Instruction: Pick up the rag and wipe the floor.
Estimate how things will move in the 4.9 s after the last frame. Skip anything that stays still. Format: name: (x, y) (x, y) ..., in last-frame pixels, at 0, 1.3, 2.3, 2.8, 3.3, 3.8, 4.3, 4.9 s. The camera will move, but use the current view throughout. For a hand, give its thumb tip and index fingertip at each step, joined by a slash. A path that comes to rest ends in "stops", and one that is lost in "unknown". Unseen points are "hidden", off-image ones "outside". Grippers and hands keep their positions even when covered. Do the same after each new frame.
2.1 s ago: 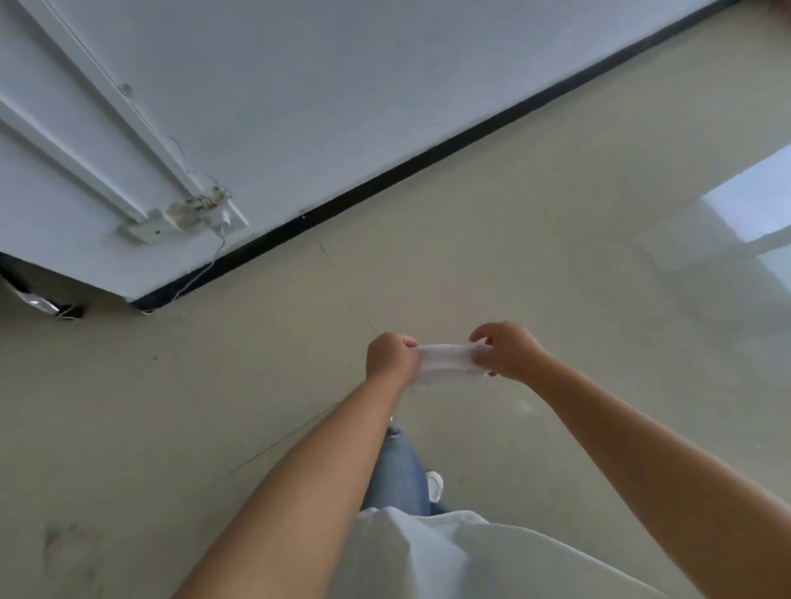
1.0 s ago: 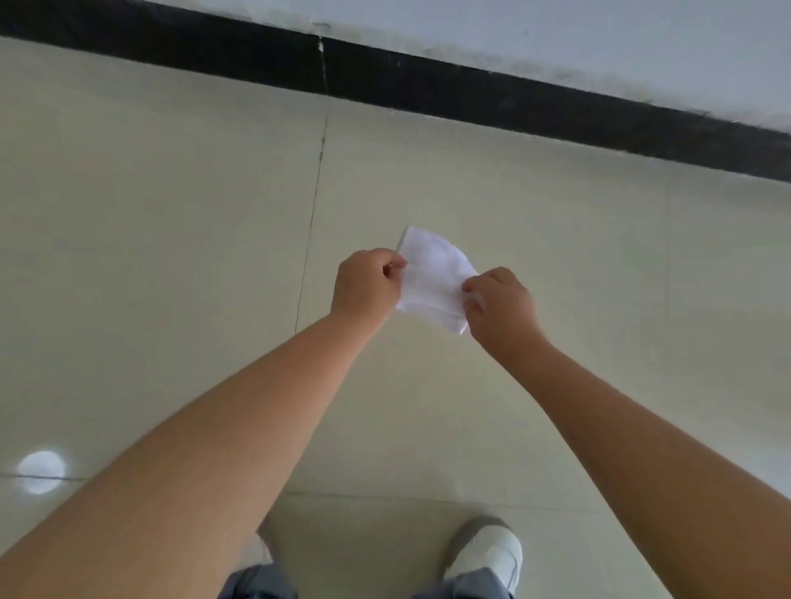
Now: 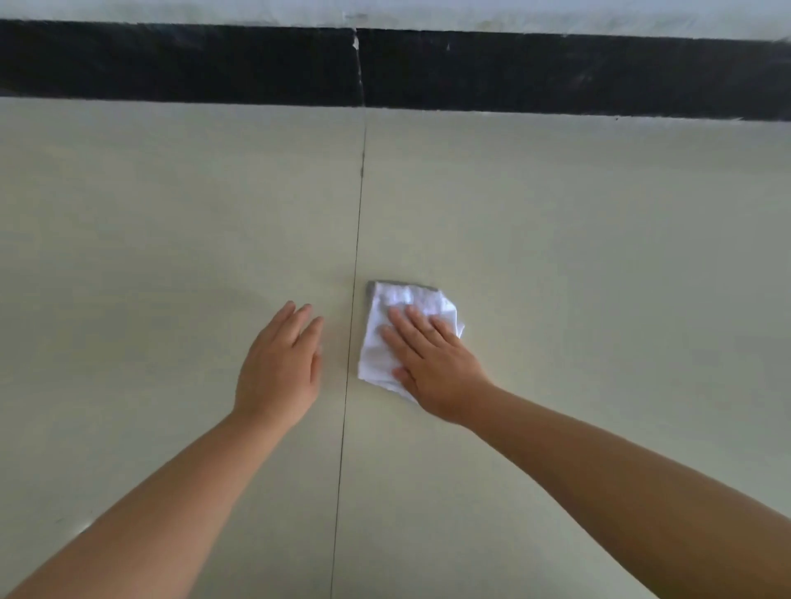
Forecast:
white cloth rag: (408, 337) (690, 515) (554, 339) (762, 383) (527, 254) (605, 398) (645, 393) (473, 250)
left hand: (312, 346)/(308, 342) (642, 490)/(619, 477) (507, 338)/(496, 321) (727, 354)/(745, 329) (489, 287)/(471, 280) (564, 390)/(541, 389) (611, 366)/(604, 341) (423, 288)/(433, 262)
right hand: (397, 367)/(395, 341) (694, 541)/(698, 543) (580, 377)/(591, 324) (780, 411)/outside (542, 275)/(556, 227) (621, 501)/(617, 430) (669, 419)/(689, 371) (501, 252)/(491, 213)

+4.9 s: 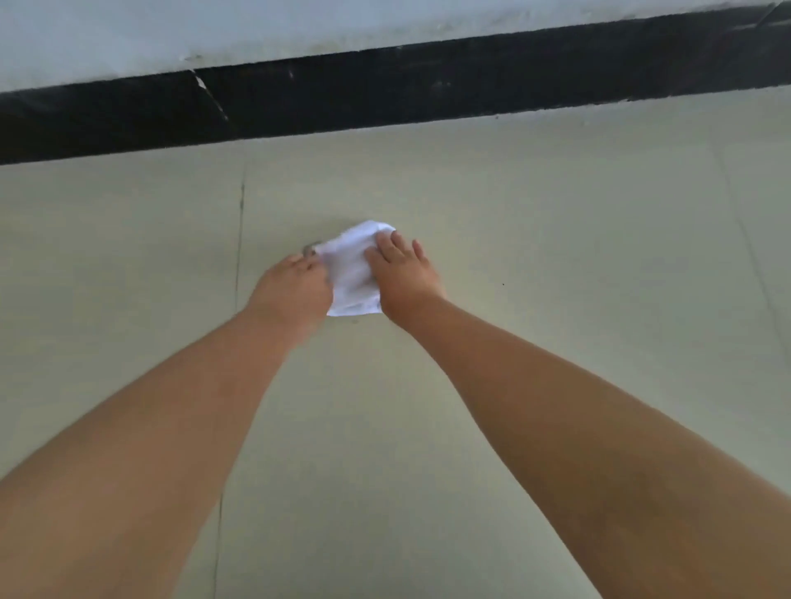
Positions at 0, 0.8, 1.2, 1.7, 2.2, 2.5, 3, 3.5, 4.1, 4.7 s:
white cloth rag: (352, 269) (556, 290) (522, 274) (557, 186) (530, 315) (660, 460) (685, 430) (627, 267) outside (739, 358)
left hand: (299, 314)/(308, 287) (531, 313)/(511, 325) (496, 295)/(486, 299) (522, 216)/(502, 237) (490, 335)/(480, 342) (625, 415)/(623, 406) (650, 410)/(655, 385) (589, 297)/(575, 281) outside (726, 379)/(671, 384)
right hand: (382, 268)/(372, 229) (590, 309)/(589, 273) (557, 290)/(544, 278) (579, 206)/(565, 159) (564, 369)/(560, 309) (633, 574)/(673, 507) (704, 469)/(743, 428) (670, 272)/(658, 229) outside outside/(760, 377)

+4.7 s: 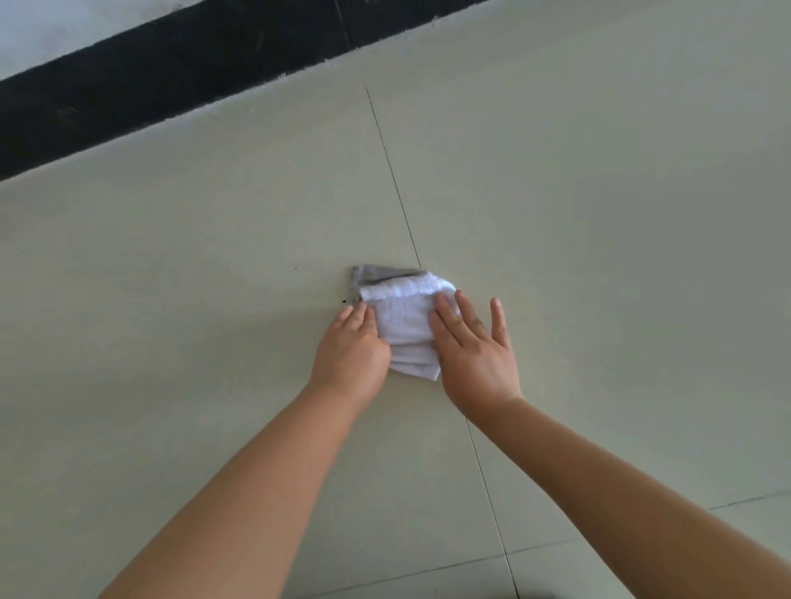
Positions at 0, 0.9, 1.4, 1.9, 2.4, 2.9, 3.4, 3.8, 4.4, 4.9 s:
white cloth rag: (404, 321) (408, 319) (426, 345) (393, 281) (327, 317) (527, 354) (280, 284) (398, 394) (384, 431) (373, 530)
right hand: (459, 351)/(447, 328) (468, 356)/(454, 335) (479, 424)/(457, 383) (430, 290)/(415, 267) (369, 342)/(357, 318) (557, 387)/(550, 362) (315, 290)/(297, 263) (462, 428)/(441, 398) (421, 468)/(416, 443) (458, 538)/(411, 515)

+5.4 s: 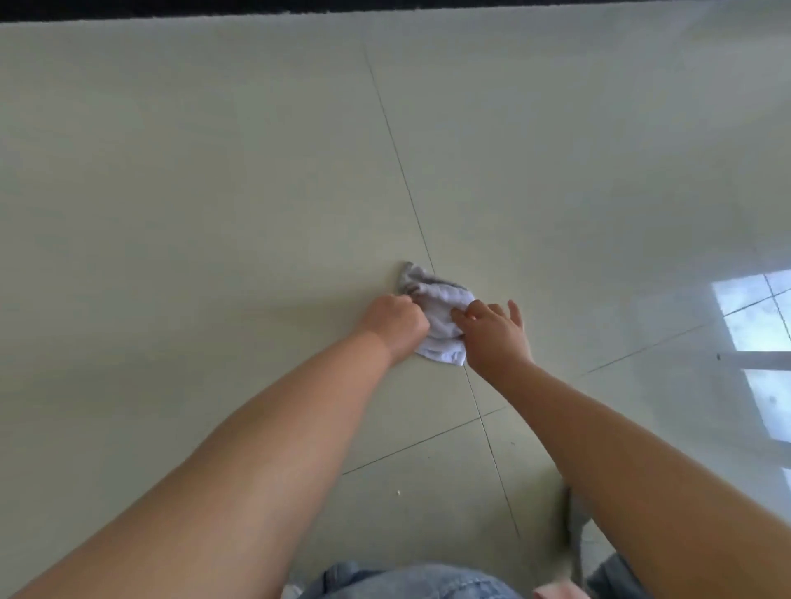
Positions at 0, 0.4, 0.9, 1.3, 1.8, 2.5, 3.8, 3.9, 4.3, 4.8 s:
white cloth rag: (439, 315) (444, 244) (486, 214) (524, 239) (538, 194) (487, 136) (455, 163) (460, 194) (588, 241) (586, 203)
left hand: (406, 314)/(409, 309) (401, 279)/(408, 265) (459, 248)/(461, 243) (508, 248)/(491, 261) (528, 208)/(511, 222) (463, 167)/(466, 154) (432, 197)/(431, 192) (443, 223)/(433, 215) (575, 259)/(556, 276) (567, 202)/(560, 196)
right hand: (466, 335)/(453, 307) (476, 251)/(458, 232) (523, 234)/(513, 214) (561, 244)/(537, 243) (566, 198)/(549, 196) (516, 142)/(499, 134) (486, 151)/(468, 132) (492, 180)/(473, 160) (612, 268)/(606, 250) (616, 212)/(603, 205)

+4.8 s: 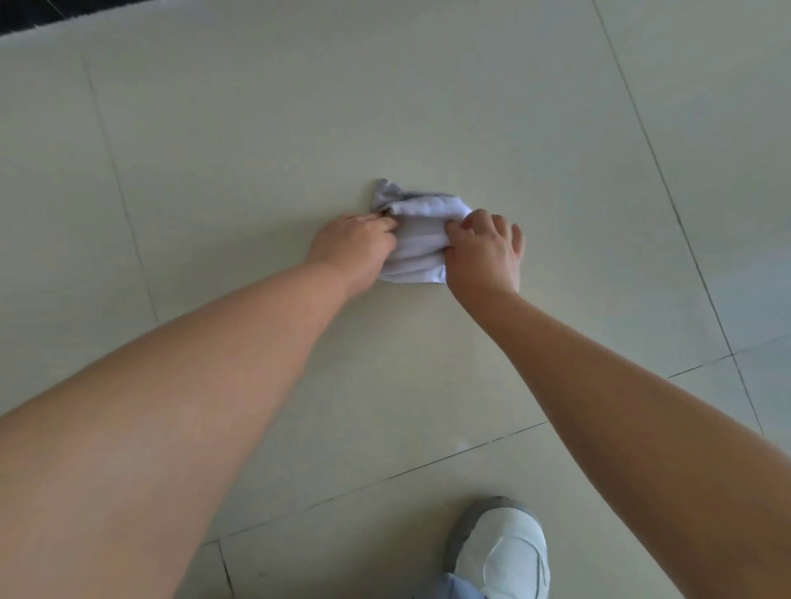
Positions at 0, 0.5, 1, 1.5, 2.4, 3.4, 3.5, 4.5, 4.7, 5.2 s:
white cloth rag: (420, 235) (420, 376) (495, 337) (354, 186) (579, 135) (593, 272) (538, 307) (487, 84) (461, 113) (502, 52)
left hand: (382, 238)/(389, 225) (361, 394)/(351, 408) (451, 355)/(455, 345) (312, 243)/(304, 259) (549, 165)/(547, 159) (565, 299)/(545, 307) (509, 324)/(495, 336) (453, 116)/(447, 110) (422, 160)/(422, 151) (471, 81)/(463, 79)
right hand: (461, 245)/(454, 232) (476, 413)/(462, 393) (537, 341)/(522, 331) (400, 189)/(378, 165) (618, 142)/(599, 128) (631, 297)/(634, 283) (594, 334)/(589, 317) (533, 79)/(514, 54) (519, 124)/(498, 106) (549, 50)/(522, 34)

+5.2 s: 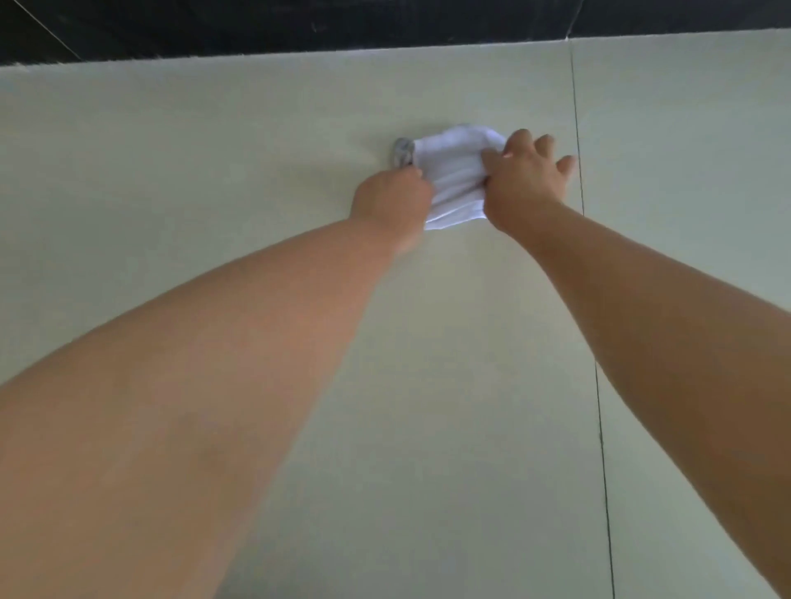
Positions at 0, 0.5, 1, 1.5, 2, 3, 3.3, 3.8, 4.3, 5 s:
white cloth rag: (454, 174) (254, 388) (657, 466) (604, 509) (591, 502) (748, 295) (617, 238) outside (545, 298) (754, 340)
left hand: (406, 197)/(410, 190) (205, 470)/(209, 456) (609, 469)/(607, 445) (501, 527)/(520, 499) (520, 497)/(553, 456) (699, 330)/(652, 328) (567, 275)/(563, 272) (741, 275)/(729, 275) (507, 341)/(498, 338) (701, 356)/(683, 348)
right hand: (506, 185)/(489, 159) (311, 381)/(294, 350) (696, 541)/(691, 505) (644, 587)/(649, 501) outside/(638, 563) outside/(783, 278) (666, 248)/(639, 220) outside (604, 302)/(567, 252) outside/(782, 300)

